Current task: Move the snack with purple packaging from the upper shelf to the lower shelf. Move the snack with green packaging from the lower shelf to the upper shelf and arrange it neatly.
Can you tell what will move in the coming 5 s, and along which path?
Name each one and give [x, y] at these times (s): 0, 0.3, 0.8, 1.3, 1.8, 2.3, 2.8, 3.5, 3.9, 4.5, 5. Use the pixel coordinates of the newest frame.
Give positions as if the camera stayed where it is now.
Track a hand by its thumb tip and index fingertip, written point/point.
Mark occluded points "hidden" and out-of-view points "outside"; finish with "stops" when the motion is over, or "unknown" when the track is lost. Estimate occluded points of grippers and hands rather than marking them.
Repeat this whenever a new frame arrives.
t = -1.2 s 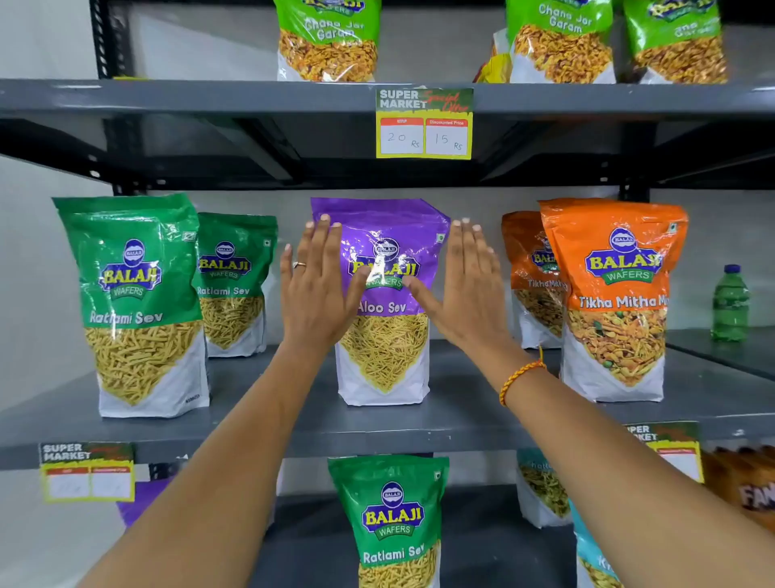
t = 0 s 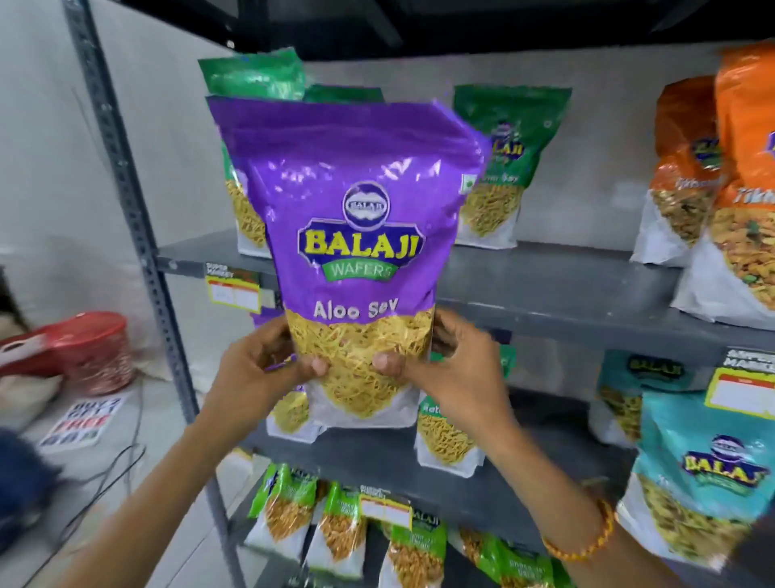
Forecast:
purple Aloo Sev snack bag: [358, 267] [338, 406] [367, 391] [368, 397] stops
green Ratlami Sev snack bag: [454, 418] [454, 418] [454, 418] [454, 418] [454, 399] [486, 447] [525, 421] [492, 156] [486, 174] stops
left hand: [328, 372]/[327, 327] [323, 485]/[312, 443] [351, 432]/[343, 404] [354, 436]/[338, 402] [441, 431]/[431, 418] [472, 487]/[461, 489] [499, 483]/[488, 481] [463, 206]/[453, 217] [458, 218]/[453, 216] [457, 247]/[457, 239] [462, 246]/[458, 241]
right hand: [374, 365]/[391, 322] [351, 479]/[369, 438] [367, 431]/[382, 414] [395, 447]/[412, 430] [457, 448]/[479, 427] [501, 520]/[511, 498] [547, 526]/[567, 486] [496, 230]/[508, 218] [496, 229]/[520, 222] [496, 249]/[504, 244] [492, 250]/[502, 249]

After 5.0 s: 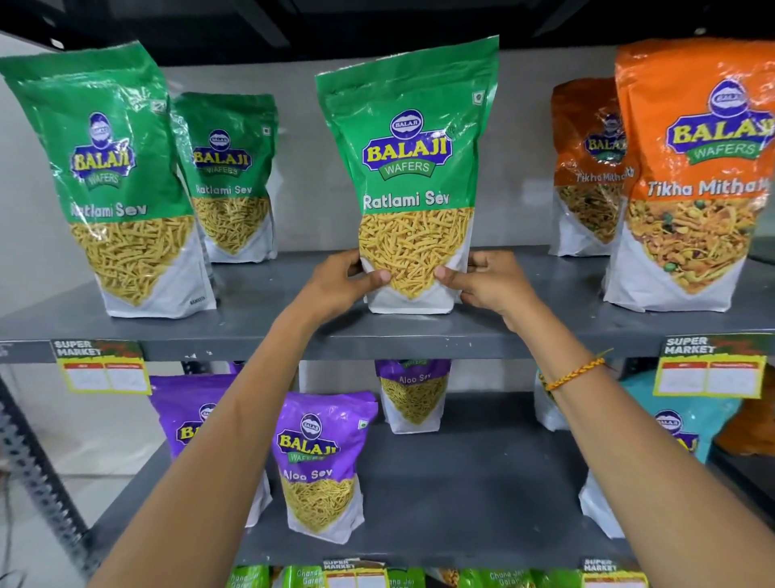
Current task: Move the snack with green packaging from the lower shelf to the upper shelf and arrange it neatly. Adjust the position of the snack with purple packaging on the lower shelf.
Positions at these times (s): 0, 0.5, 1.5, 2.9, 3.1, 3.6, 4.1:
purple Aloo Sev snack bag: [318, 463] [318, 463] [318, 463] [424, 443] stops
green Ratlami Sev snack bag: [411, 182] [408, 182] [414, 235] stops
left hand: [397, 271]/[389, 264] [388, 275]/[386, 275] [284, 504]/[286, 508] [396, 488]/[387, 473] [396, 487]/[387, 472] [395, 493]/[386, 476] [401, 494]/[386, 474]
right hand: [430, 271]/[439, 267] [423, 272]/[444, 279] [336, 515]/[372, 486] [439, 494]/[447, 479] [439, 493]/[448, 479] [439, 492]/[448, 479] [441, 491]/[452, 474]

